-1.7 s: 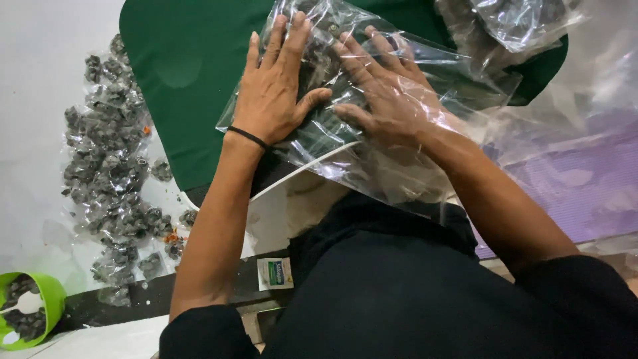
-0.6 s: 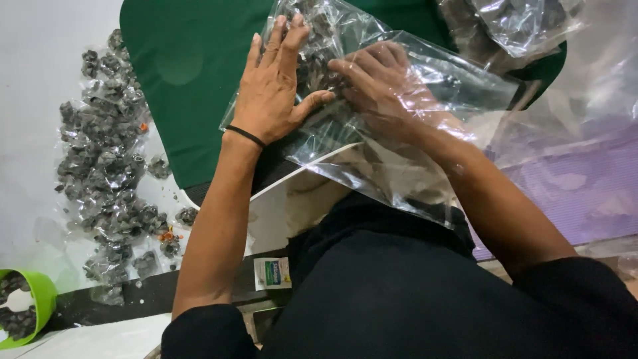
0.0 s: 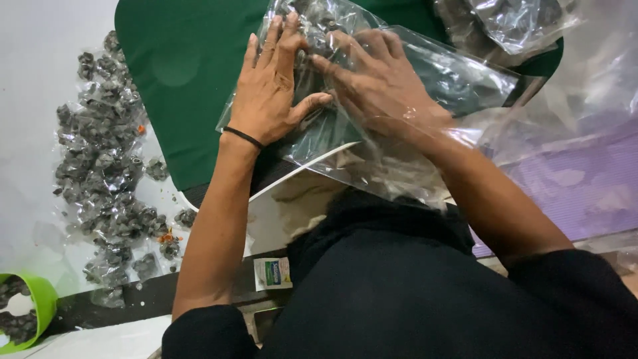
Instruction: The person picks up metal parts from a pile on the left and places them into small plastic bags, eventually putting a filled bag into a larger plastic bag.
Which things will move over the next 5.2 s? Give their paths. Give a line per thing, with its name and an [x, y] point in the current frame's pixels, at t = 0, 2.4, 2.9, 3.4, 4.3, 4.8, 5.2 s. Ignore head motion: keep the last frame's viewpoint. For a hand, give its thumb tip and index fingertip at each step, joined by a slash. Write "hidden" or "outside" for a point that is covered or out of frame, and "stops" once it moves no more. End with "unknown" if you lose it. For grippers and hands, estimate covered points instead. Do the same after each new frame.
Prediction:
large clear plastic bag: [364, 98] [331, 107] stops
small packet of metal parts: hidden [137, 173] [147, 175] [80, 195] [274, 158] [293, 152] [298, 154]
left hand: [330, 95]/[302, 42] [141, 171]/[117, 181] [164, 174]/[137, 179] [100, 192]/[79, 195] [300, 177]/[258, 113] [313, 180]/[299, 137] [290, 149]/[290, 139]

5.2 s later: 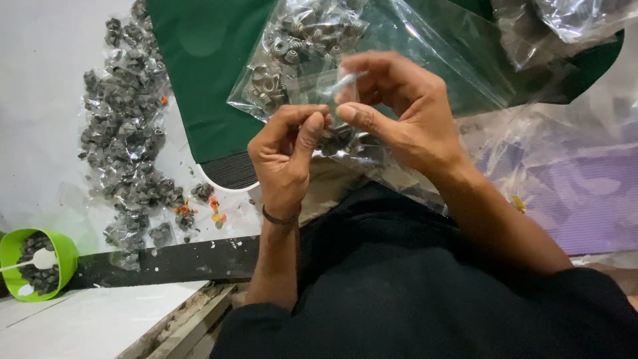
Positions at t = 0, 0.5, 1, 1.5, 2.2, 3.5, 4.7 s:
small packet of metal parts: [332, 130] [339, 136] [346, 138] [356, 139] [437, 89] [504, 128] [526, 140]
left hand: [323, 123]/[325, 113] [320, 118]/[320, 106] [321, 133]/[327, 114] [335, 135]/[333, 120] [392, 134]/[379, 103] [470, 153]/[473, 100] [498, 160]/[493, 113]
right hand: [342, 116]/[348, 60] [345, 125]/[340, 104] [366, 124]/[351, 106] [383, 130]/[362, 108] [445, 108]/[460, 69] [546, 156]/[552, 109] [526, 137]/[534, 127]

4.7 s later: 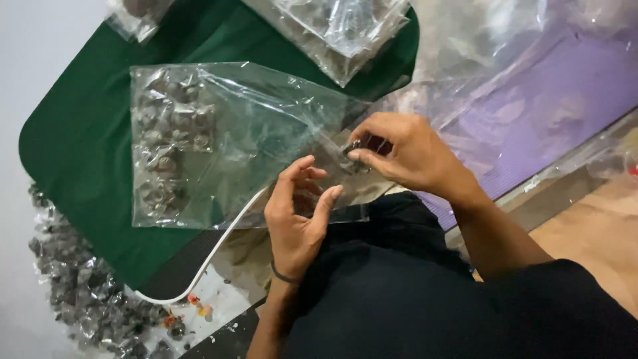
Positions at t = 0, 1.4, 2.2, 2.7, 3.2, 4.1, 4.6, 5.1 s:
large clear plastic bag: [249, 148] [252, 153] [252, 149] [246, 156] [248, 149] [257, 150] [259, 140] [267, 142]
small packet of metal parts: [357, 156] [333, 174] [333, 159] [290, 168] [251, 141] [197, 189] [185, 186] [175, 186]
left hand: [342, 187]/[312, 156] [314, 196]/[293, 183] [313, 204]/[292, 186] [312, 211]/[289, 190] [308, 213]/[281, 193] [303, 207]/[270, 188] [308, 209]/[284, 190] [254, 213]/[217, 197]
right hand: [355, 153]/[356, 143] [336, 170]/[328, 153] [337, 154]/[322, 133] [298, 160]/[297, 152] [287, 172]/[262, 130] [249, 209]/[207, 183] [226, 199]/[187, 176] [231, 193]/[184, 178]

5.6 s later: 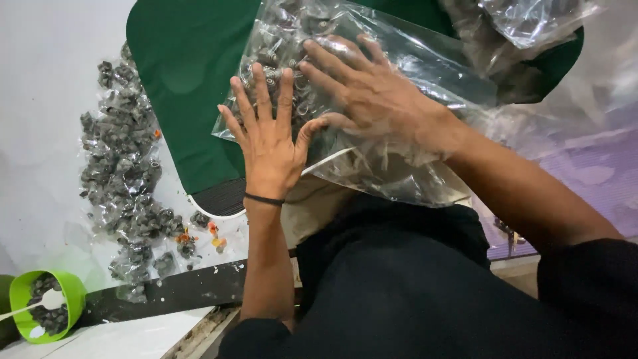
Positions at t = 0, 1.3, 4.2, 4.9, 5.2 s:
small packet of metal parts: hidden hidden [109, 226] [264, 181] [296, 170]
left hand: [320, 119]/[286, 73] [323, 121]/[271, 73] [111, 220]/[98, 216] [257, 171]/[256, 158] [296, 175]/[281, 148]
right hand: [318, 121]/[305, 64] [325, 135]/[303, 92] [425, 161]/[414, 137] [299, 213]/[293, 180] [323, 187]/[325, 177]

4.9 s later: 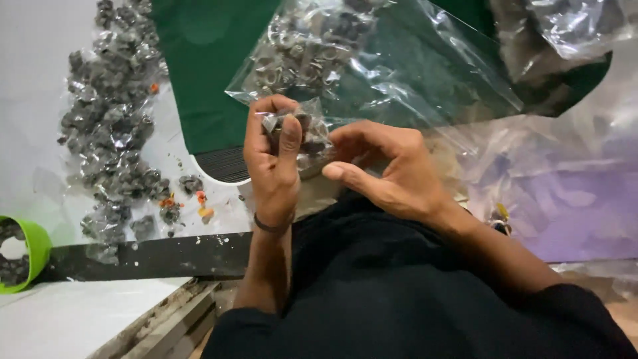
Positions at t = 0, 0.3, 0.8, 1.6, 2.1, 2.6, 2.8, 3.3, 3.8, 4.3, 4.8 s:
large clear plastic bag: [374, 85] [374, 85] [374, 85] [374, 85] [374, 85] [380, 88] [376, 89] [378, 86] [389, 90] [376, 88] [376, 88]
small packet of metal parts: [301, 135] [334, 129] [378, 137] [432, 193] [585, 135] [551, 145] [552, 147] [518, 169] [484, 126] [382, 111] [329, 116]
left hand: [297, 121]/[295, 109] [334, 134]/[321, 104] [377, 145]/[367, 115] [450, 195]/[453, 166] [451, 174]/[449, 138] [509, 188]/[502, 147] [480, 176]/[497, 144] [493, 147]/[499, 142] [482, 154]/[488, 141] [473, 159]/[475, 147] [478, 162]/[477, 149]
right hand: [331, 174]/[330, 139] [359, 151]/[363, 140] [388, 162]/[397, 137] [448, 157]/[411, 169] [611, 134]/[600, 105] [570, 147]/[576, 126] [567, 150]/[574, 128] [530, 171]/[526, 152] [457, 133]/[461, 112] [407, 138]/[411, 90] [361, 146]/[342, 103]

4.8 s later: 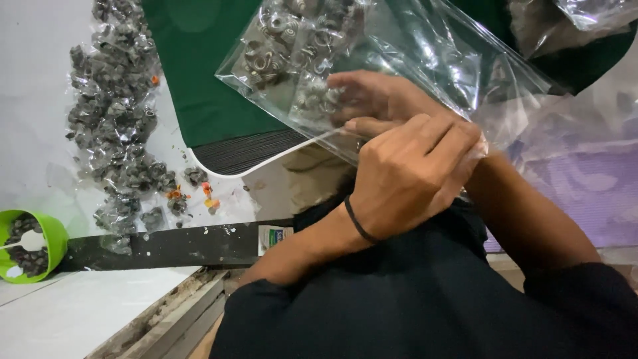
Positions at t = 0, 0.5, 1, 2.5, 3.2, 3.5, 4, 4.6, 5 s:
large clear plastic bag: [374, 68] [379, 68] [380, 70] [400, 78] [409, 77] [408, 75] [401, 75] [393, 84] [396, 87]
small packet of metal parts: [319, 100] [312, 100] [301, 100] [327, 84] [326, 88] [326, 88] [326, 88] [326, 88] hidden
left hand: [475, 145]/[473, 131] [478, 149]/[477, 133] [473, 155]/[480, 134] [322, 97]/[287, 40] [325, 99]/[285, 40] [324, 99]/[285, 41] [324, 100]/[283, 41] [357, 159]/[304, 67] [337, 133]/[345, 84]
right hand: [354, 131]/[332, 85] [334, 104]/[341, 93] [349, 110]/[326, 105] [357, 126]/[326, 93] [352, 96]/[357, 22] [344, 89]/[358, 4] [361, 90]/[368, 7] [522, 156]/[507, 109] [626, 316]/[633, 347]

